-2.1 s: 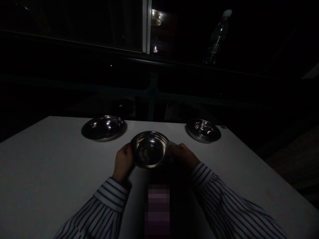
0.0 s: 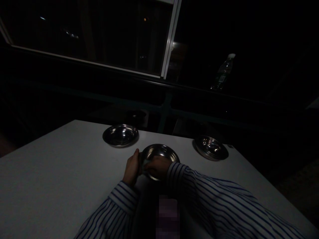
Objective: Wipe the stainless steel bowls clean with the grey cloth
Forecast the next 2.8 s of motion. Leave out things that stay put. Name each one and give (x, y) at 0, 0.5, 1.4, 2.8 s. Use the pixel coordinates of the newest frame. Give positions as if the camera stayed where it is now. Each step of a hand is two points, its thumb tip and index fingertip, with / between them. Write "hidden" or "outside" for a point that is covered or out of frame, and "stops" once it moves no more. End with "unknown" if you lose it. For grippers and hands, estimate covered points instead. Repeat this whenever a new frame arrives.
stainless steel bowl: (160, 161) (160, 161) (161, 163) (181, 150)
grey cloth: (146, 166) (179, 172) (216, 203) hidden
left hand: (140, 149)/(147, 156) (144, 151)/(145, 150) (145, 153)/(146, 153) (171, 140)/(171, 143)
right hand: (148, 171)/(144, 173) (173, 176)/(171, 172) (216, 187)/(209, 179) (192, 152)/(191, 152)

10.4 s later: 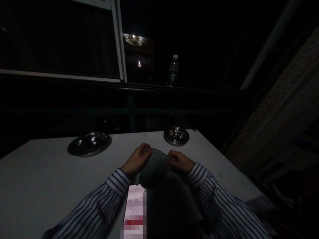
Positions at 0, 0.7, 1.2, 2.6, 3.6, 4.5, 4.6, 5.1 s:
stainless steel bowl: (89, 143) (89, 143) (89, 143) (89, 143) (85, 145) (81, 146) (82, 146) (75, 147)
grey cloth: (154, 167) (172, 170) (174, 170) (172, 174) stops
left hand: (154, 151)/(153, 151) (164, 165)/(164, 155) (146, 164)/(143, 169) (104, 182)/(108, 182) (76, 160)/(77, 158) (76, 158)/(80, 158) (76, 158)/(80, 158) (61, 156)/(67, 157)
right hand: (164, 163)/(168, 161) (180, 169)/(178, 155) (171, 174)/(168, 167) unknown

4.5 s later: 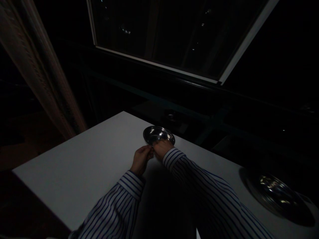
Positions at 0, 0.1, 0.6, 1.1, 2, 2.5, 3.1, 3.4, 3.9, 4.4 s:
stainless steel bowl: (159, 137) (159, 137) (157, 137) (159, 137) (196, 150) (223, 181) (237, 192) (241, 193) (245, 194) (245, 194)
left hand: (152, 146)/(153, 147) (151, 145)/(152, 145) (145, 138)/(145, 140) (147, 134)/(146, 133) (176, 147)/(173, 143) (200, 175)/(195, 164) (206, 179)/(200, 170) (208, 180)/(202, 171) (207, 176)/(197, 162) (279, 234)/(281, 217)

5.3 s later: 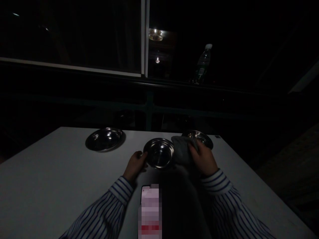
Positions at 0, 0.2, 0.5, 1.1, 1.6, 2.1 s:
grey cloth: (183, 150) (185, 145) (189, 147) (160, 164) (176, 157) (163, 161)
left hand: (148, 152)/(144, 152) (151, 154)/(149, 152) (148, 152)/(146, 146) stops
right hand: (187, 147)/(185, 143) (188, 147)/(186, 140) (192, 144)/(190, 139) (161, 170)/(157, 162) (178, 158)/(175, 150) (156, 172)/(153, 166)

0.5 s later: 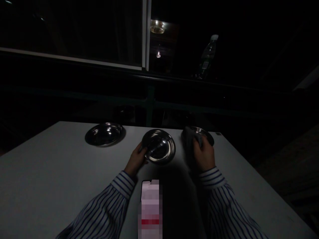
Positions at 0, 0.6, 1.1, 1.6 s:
stainless steel bowl: (159, 147) (159, 152) (157, 153) hidden
grey cloth: (190, 143) (161, 160) (176, 153) (163, 157)
right hand: (194, 140)/(191, 135) (162, 165)/(158, 157) (179, 153)/(176, 146) (157, 167)/(154, 162)

